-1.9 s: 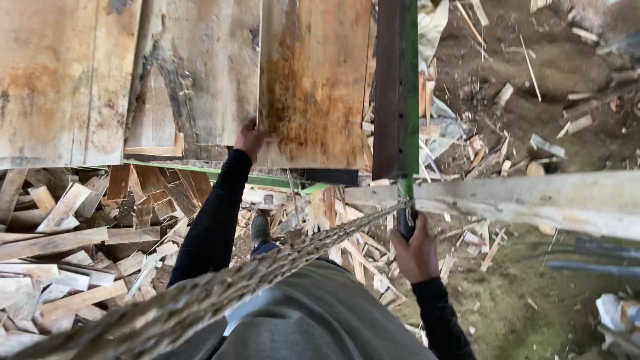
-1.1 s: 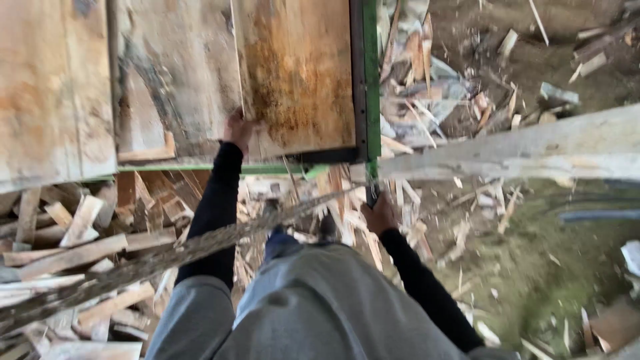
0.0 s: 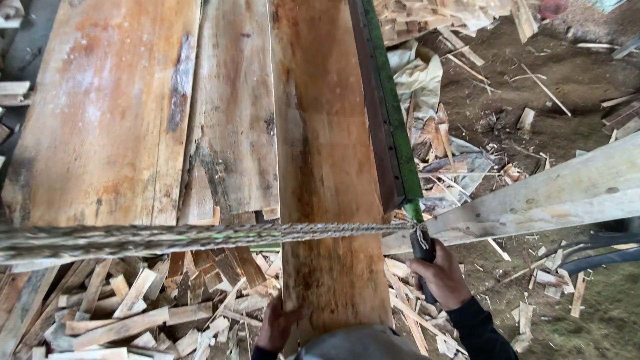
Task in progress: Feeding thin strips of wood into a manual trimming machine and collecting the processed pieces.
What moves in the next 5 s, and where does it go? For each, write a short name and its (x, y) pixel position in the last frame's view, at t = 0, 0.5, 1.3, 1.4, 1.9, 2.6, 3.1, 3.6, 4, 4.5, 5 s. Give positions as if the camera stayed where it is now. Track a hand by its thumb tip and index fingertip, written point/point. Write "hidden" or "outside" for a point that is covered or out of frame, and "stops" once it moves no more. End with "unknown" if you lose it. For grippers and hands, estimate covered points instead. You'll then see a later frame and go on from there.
green cutter blade lever with black handle: (388, 110) (385, 117) (381, 104) (378, 105) (374, 110) (361, 117) (366, 118) (365, 122) (375, 128) (372, 127) (376, 113)
orange-brown wood veneer piece: (325, 140) (326, 154) (307, 129) (309, 131) (301, 123) (302, 123) (300, 94) (302, 85) (312, 102) (322, 111) (323, 129)
left hand: (304, 310)/(298, 285) (299, 290)/(295, 270) (282, 266)/(277, 246) (285, 265)/(278, 243) (285, 261)/(280, 248) (286, 255)/(284, 246) (282, 200)/(279, 193) (290, 196)/(280, 184) (294, 197)/(282, 185) (304, 191)/(302, 189) (308, 258)/(299, 239)
right hand: (409, 262)/(418, 254) (400, 263)/(407, 252) (372, 262)/(384, 260) (370, 262)/(379, 256) (375, 260)/(388, 238) (368, 262)/(382, 247) (369, 267)/(385, 243) (363, 263)/(378, 251) (380, 261)/(397, 249) (387, 268)/(400, 259) (388, 261)/(399, 251)

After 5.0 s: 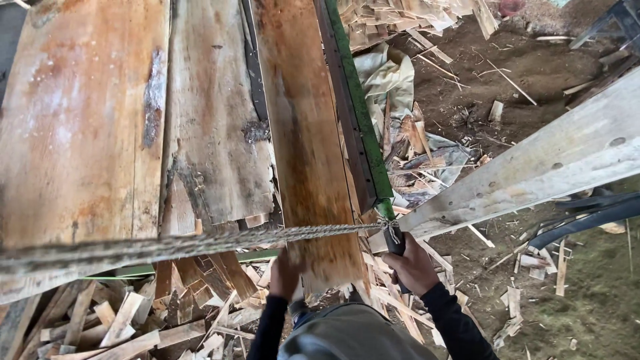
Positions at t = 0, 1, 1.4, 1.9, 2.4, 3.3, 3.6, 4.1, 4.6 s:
green cutter blade lever with black handle: (358, 110) (356, 109) (353, 95) (358, 98) (356, 103) (347, 109) (349, 109) (340, 114) (349, 134)
orange-brown wood veneer piece: (308, 130) (309, 158) (284, 140) (293, 130) (292, 127) (287, 107) (292, 96) (287, 102) (306, 120)
left hand: (306, 260)/(295, 242) (305, 290)/(302, 277) (292, 280)/(287, 265) (301, 268)/(295, 263) (298, 269)/(286, 267) (286, 222)/(287, 219) (298, 214)/(291, 214) (297, 211)/(291, 212) (310, 205)/(304, 205)
right hand: (384, 255)/(393, 244) (371, 261)/(373, 247) (361, 254)/(373, 233) (362, 256)/(363, 248) (360, 258)/(374, 233) (363, 262)/(379, 232) (362, 262)/(377, 241) (358, 262)/(371, 248) (371, 265)/(386, 244)

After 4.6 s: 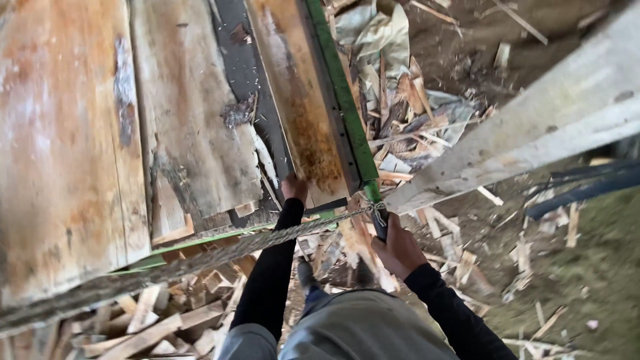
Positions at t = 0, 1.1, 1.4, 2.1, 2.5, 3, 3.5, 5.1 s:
green cutter blade lever with black handle: (342, 100) (343, 78) (338, 78) (347, 76) (344, 79) (329, 77) (312, 83) (308, 92)
orange-brown wood veneer piece: (295, 85) (289, 80) (284, 108) (267, 63) (291, 111) (302, 122) (298, 117) (308, 117)
left hand: (309, 177)/(302, 178) (312, 192)/(302, 189) (312, 234)/(289, 217) (298, 201)/(292, 178) (308, 243)/(297, 224) (328, 261)/(313, 238) (326, 239)/(311, 217) (334, 230)/(336, 222)
right hand: (374, 239)/(389, 216) (393, 231)/(393, 224) (391, 234)/(393, 222) (391, 236)/(392, 228) (385, 238)/(399, 220) (384, 232)/(394, 219) (367, 233)/(375, 218) (361, 242)/(365, 220)

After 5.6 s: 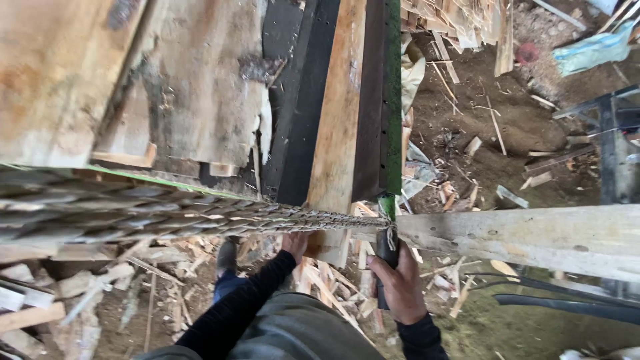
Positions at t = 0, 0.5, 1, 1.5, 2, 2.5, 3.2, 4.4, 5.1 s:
green cutter blade lever with black handle: (385, 105) (357, 111) (388, 111) (427, 103) (429, 107) (407, 112) (460, 128) (480, 87) (480, 87)
orange-brown wood veneer piece: (338, 120) (329, 120) (343, 105) (368, 88) (371, 97) (366, 100) (372, 112) (356, 72) (284, 72)
pale wood veneer strip: hidden hidden hidden hidden hidden hidden hidden (365, 241) (459, 103)
left hand: (299, 221)/(304, 211) (299, 216)/(305, 204) (330, 189)/(321, 170) (337, 168)/(335, 138) (347, 177)/(340, 148) (340, 175)/(340, 149) (334, 193)/(324, 169) (292, 167)/(302, 165) (264, 205)/(259, 177)
right hand: (371, 253)/(378, 247) (351, 252)/(361, 245) (365, 258)/(377, 249) (367, 251)/(379, 245) (379, 255)/(392, 245) (364, 259)/(380, 248) (386, 249)/(382, 245) (365, 270)/(363, 265) (455, 216)/(456, 196)

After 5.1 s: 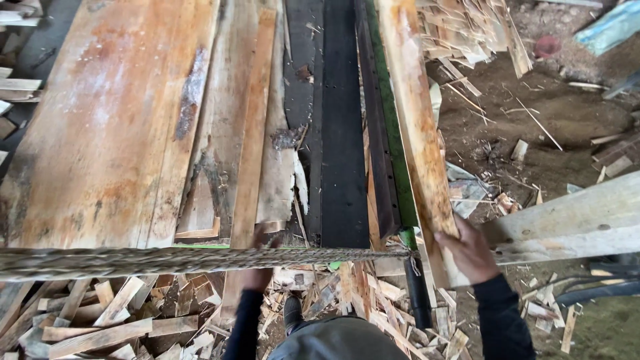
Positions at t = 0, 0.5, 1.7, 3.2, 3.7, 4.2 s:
green cutter blade lever with black handle: (388, 135) (388, 135) (366, 118) (336, 136) (337, 137) (348, 136)
orange-brown wood veneer piece: (252, 140) (226, 162) stops
pale wood veneer strip: (417, 125) (328, 121) (332, 138) (329, 149) (330, 145) (331, 138)
left hand: (269, 249)/(262, 225) (327, 175)/(337, 169) (333, 267)/(337, 261) (334, 259)/(335, 248) (335, 255)/(339, 246) (339, 212)/(333, 207)
right hand: (439, 228)/(439, 209) (348, 215)/(353, 193) (392, 266)/(401, 253) (370, 270)/(377, 259) (362, 268)/(369, 260) (369, 263)/(379, 258)

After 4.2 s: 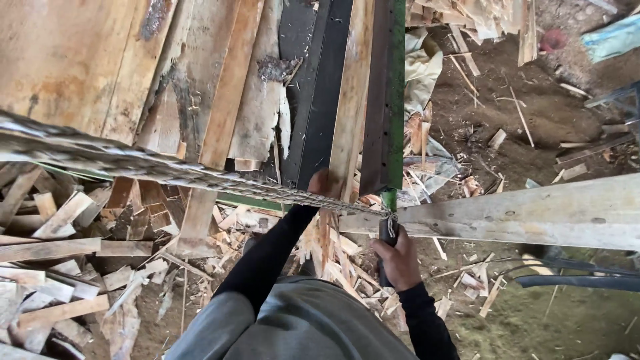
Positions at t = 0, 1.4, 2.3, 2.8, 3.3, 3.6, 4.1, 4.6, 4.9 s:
green cutter blade lever with black handle: (390, 100) (395, 110) (432, 124) (432, 124) (432, 124) (432, 124) (432, 124) (444, 122) (394, 135)
pale wood veneer strip: (351, 100) (359, 97) (367, 124) (359, 94) (376, 117) (350, 108) (226, 102) (216, 131) (213, 135)
left hand: (342, 180)/(336, 174) (346, 173)/(335, 145) (350, 199)/(350, 200) (333, 181)/(336, 178) (355, 168)/(362, 156) (358, 127)/(356, 121) (263, 127)/(274, 121) (299, 146)/(295, 145) (295, 149)/(293, 152)
right hand: (372, 240)/(381, 237) (364, 245)/(374, 242) (361, 221)/(369, 203) (370, 260)/(375, 249) (358, 237)/(355, 223) (361, 245)/(357, 232) (413, 214)/(409, 211) (425, 240)/(436, 220) (372, 247)/(384, 241)

